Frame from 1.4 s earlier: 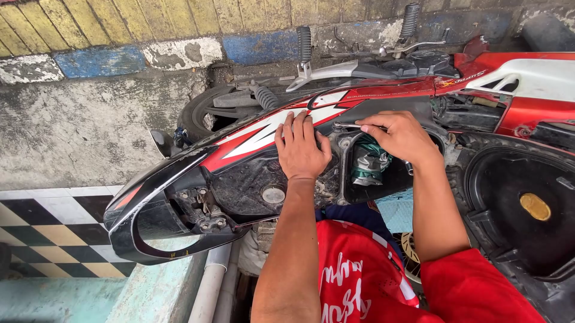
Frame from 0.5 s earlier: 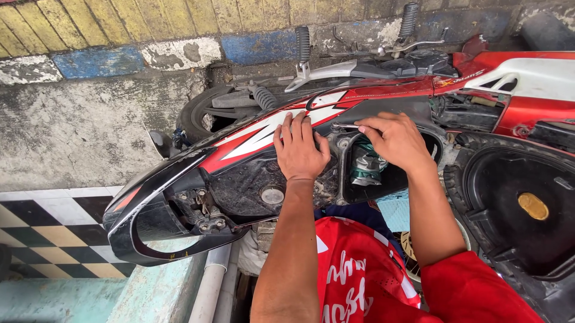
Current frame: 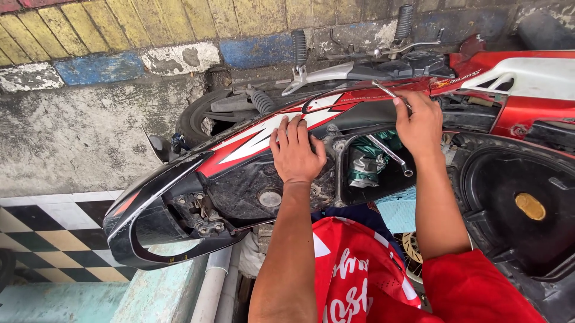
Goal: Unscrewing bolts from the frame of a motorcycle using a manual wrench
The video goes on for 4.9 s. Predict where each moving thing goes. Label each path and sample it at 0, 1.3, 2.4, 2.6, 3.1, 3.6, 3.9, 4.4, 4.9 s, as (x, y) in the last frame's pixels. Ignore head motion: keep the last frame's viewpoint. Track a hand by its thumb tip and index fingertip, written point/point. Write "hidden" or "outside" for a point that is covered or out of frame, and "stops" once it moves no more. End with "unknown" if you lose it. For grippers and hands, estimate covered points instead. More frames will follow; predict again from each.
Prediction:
small silver combination wrench: (392, 94) (383, 103) (383, 103) (383, 102) (383, 101) (385, 100) (386, 98) (417, 108) (346, 215)
left hand: (312, 136)/(306, 121) (321, 135)/(313, 122) (322, 134)/(315, 121) (322, 134)/(315, 121) (323, 133)/(315, 121) (324, 133)/(317, 121) (326, 132)/(318, 120) (325, 129)/(316, 117) (294, 162)/(295, 163)
right hand: (396, 100)/(394, 94) (397, 100)/(403, 109) (398, 100)/(403, 108) (399, 100)/(403, 108) (400, 99)/(404, 106) (401, 99)/(405, 106) (404, 97)/(406, 103) (430, 117)/(420, 126) (339, 218)/(348, 229)

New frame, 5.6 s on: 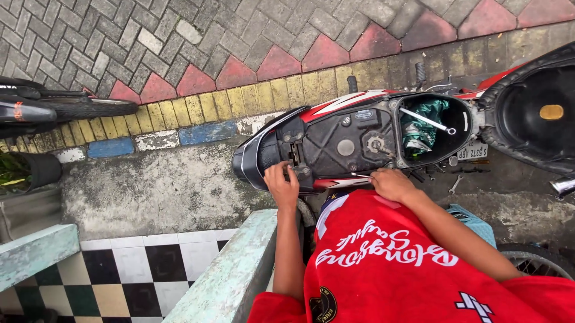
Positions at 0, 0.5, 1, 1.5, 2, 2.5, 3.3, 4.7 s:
small silver combination wrench: (365, 176) (373, 168) (360, 158) (359, 154) (359, 155) (358, 155) (362, 155) (458, 219)
left hand: (285, 165)/(288, 163) (264, 159)/(243, 150) (263, 159)/(248, 151) (263, 161)/(251, 152) (263, 160)/(252, 153) (262, 160)/(247, 153) (263, 160)/(248, 152) (401, 161)/(401, 159)
right hand: (371, 179)/(377, 185) (380, 174)/(381, 175) (365, 165)/(368, 166) (366, 162)/(368, 163) (366, 163)/(367, 165) (366, 163)/(367, 165) (371, 164)/(371, 166) (457, 228)/(453, 225)

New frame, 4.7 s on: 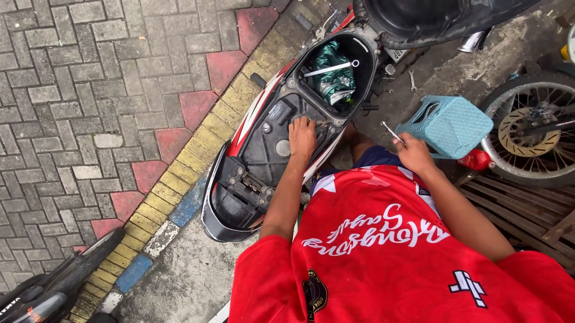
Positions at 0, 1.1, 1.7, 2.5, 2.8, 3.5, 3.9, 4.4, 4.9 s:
small silver combination wrench: (393, 133) (403, 91) (396, 81) (396, 73) (394, 77) (403, 87) stops
left hand: (314, 127)/(313, 126) (319, 123)/(320, 124) (333, 132)/(329, 125) (343, 133)/(332, 120) (341, 129)/(329, 119) (342, 111)/(338, 93) (330, 111)/(327, 101) (321, 108)/(316, 98) (321, 114)/(317, 108)
right hand: (396, 142)/(395, 140) (412, 96)/(409, 96) (408, 83)/(404, 85) (409, 76)/(404, 78) (407, 79)/(402, 81) (411, 89)/(410, 94) stops

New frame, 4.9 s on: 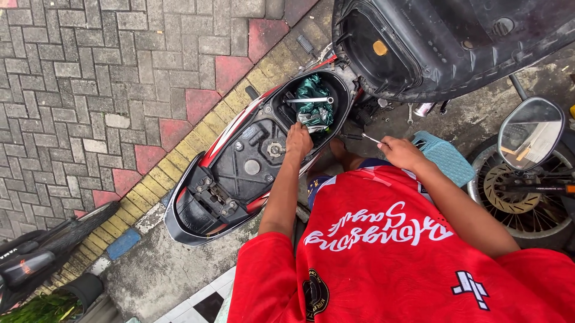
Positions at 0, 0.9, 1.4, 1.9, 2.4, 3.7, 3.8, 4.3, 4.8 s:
small silver combination wrench: (375, 140) (374, 139) (372, 137) (372, 136) (370, 138) (339, 138) (336, 138) (311, 155) (299, 167)
left hand: (306, 137)/(305, 130) (309, 140)/(307, 133) (311, 144)/(309, 137) (310, 145)/(309, 130) (309, 144)/(307, 131) (293, 194)/(285, 188) (288, 195)/(280, 186) (241, 205)/(228, 200) (215, 209)/(197, 209)
right hand: (380, 145)/(381, 145) (379, 143)/(381, 144) (377, 141)/(378, 141) (377, 141)/(379, 141) (376, 142)/(377, 143) (348, 142)/(346, 140) (344, 143)/(343, 140) (317, 160)/(318, 156) (306, 167)/(309, 165)

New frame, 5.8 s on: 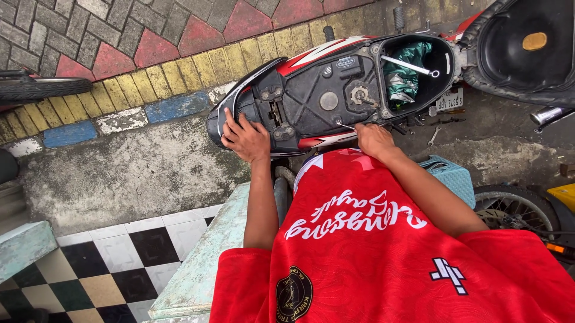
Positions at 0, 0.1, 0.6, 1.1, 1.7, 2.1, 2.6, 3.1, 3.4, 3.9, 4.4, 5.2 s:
small silver combination wrench: (350, 127) (350, 128) (347, 125) hidden hidden hidden hidden hidden hidden hidden (342, 132) (379, 127)
left hand: (250, 124)/(243, 114) (250, 124)/(244, 114) (249, 122)/(247, 119) (261, 124)/(247, 121) (261, 124)/(247, 121) (261, 123)/(244, 107) (261, 123)/(250, 108) (261, 123)/(252, 108) (261, 123)/(251, 107) (261, 123)/(251, 107) (261, 121)/(248, 103) (263, 121)/(251, 109)
right hand: (359, 130)/(357, 135) (360, 131)/(358, 136) (356, 128)/(353, 133) (343, 129)/(346, 134) (345, 129)/(348, 132) (345, 130)/(349, 135) (346, 130)/(350, 134) (345, 128)/(350, 133) (346, 129)/(350, 135) (345, 131)/(348, 135) (354, 137)/(353, 136) (392, 135)/(387, 132)

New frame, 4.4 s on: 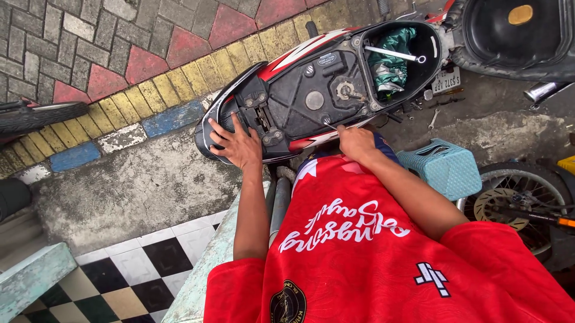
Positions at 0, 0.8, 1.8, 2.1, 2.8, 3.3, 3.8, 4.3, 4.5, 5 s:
small silver combination wrench: (334, 128) (373, 118) (328, 104) (333, 104) stops
long silver ring wrench: (394, 54) (394, 54) (394, 54) (394, 54) (406, 56) (374, 102) (291, 171) (285, 171) (280, 164) (277, 163)
left hand: (248, 130)/(231, 114) (249, 130)/(235, 120) (253, 127)/(234, 113) (253, 126)/(234, 113) (252, 127)/(232, 116) (275, 120)/(260, 112) (259, 163)/(264, 155) (194, 169)/(187, 166) (191, 157)/(170, 160) (189, 158)/(178, 163)
right hand: (343, 135)/(343, 133) (383, 127)/(378, 124) (353, 107)/(354, 99) (387, 87)/(393, 76) (428, 61)/(431, 61) (410, 102)/(411, 107) (314, 180)/(316, 175) (276, 167)/(281, 176) (272, 162)/(278, 167) (268, 159)/(276, 166)

